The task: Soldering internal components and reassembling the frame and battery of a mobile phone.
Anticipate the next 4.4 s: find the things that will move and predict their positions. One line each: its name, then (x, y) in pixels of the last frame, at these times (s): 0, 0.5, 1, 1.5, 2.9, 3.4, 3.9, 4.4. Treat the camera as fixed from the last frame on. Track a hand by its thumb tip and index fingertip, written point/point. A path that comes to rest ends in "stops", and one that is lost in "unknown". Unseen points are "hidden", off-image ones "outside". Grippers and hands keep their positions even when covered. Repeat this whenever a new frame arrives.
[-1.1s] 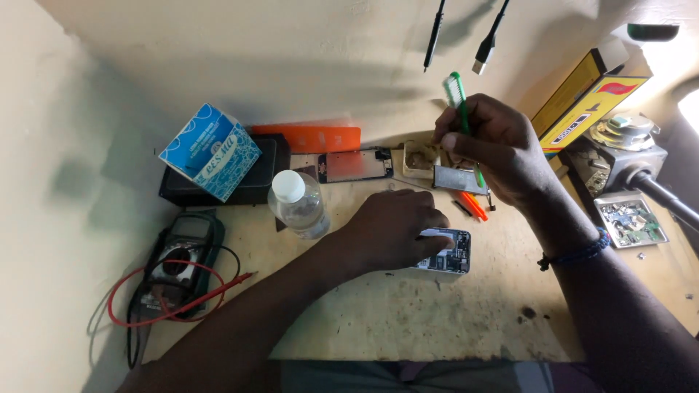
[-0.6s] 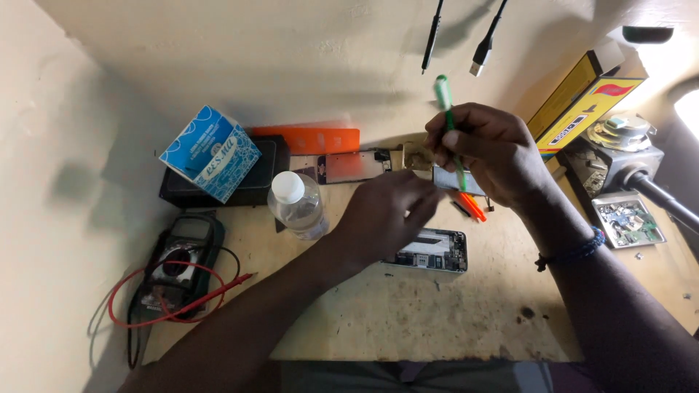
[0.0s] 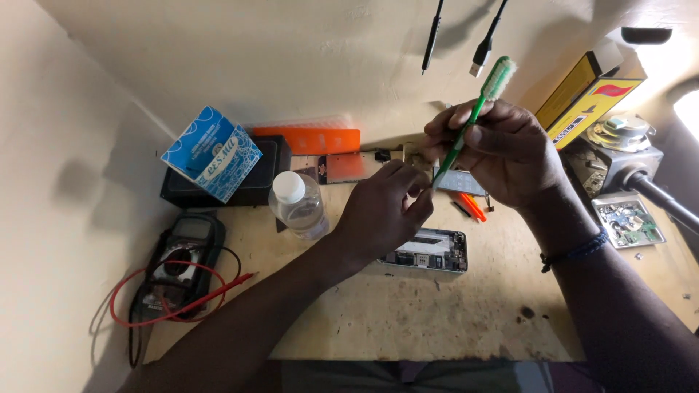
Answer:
green toothbrush: (466, 126) (461, 134) (505, 205) (521, 249) (533, 212) (544, 225) (525, 190) hidden
clear plastic bottle with white cap: (299, 206) (299, 206) (299, 206) (299, 206) (299, 206) (299, 206) (296, 191) (158, 53)
green-handled screwdriver: hidden hidden (561, 199) (561, 199) (544, 211) (541, 199) (539, 186) hidden
left hand: (437, 189)/(427, 189) (448, 207)/(439, 203) (497, 271)/(483, 274) (532, 305)/(519, 325) (536, 265)/(533, 237) (524, 297)/(532, 283) (509, 270)/(506, 285) (527, 301)/(543, 280)
right hand: (470, 132)/(455, 122) (463, 136)/(442, 124) (491, 115)/(488, 113) (517, 132)/(526, 138) (549, 178)/(543, 183) (439, 193)/(428, 173) (301, 211)/(289, 165) (159, 68)/(158, 5)

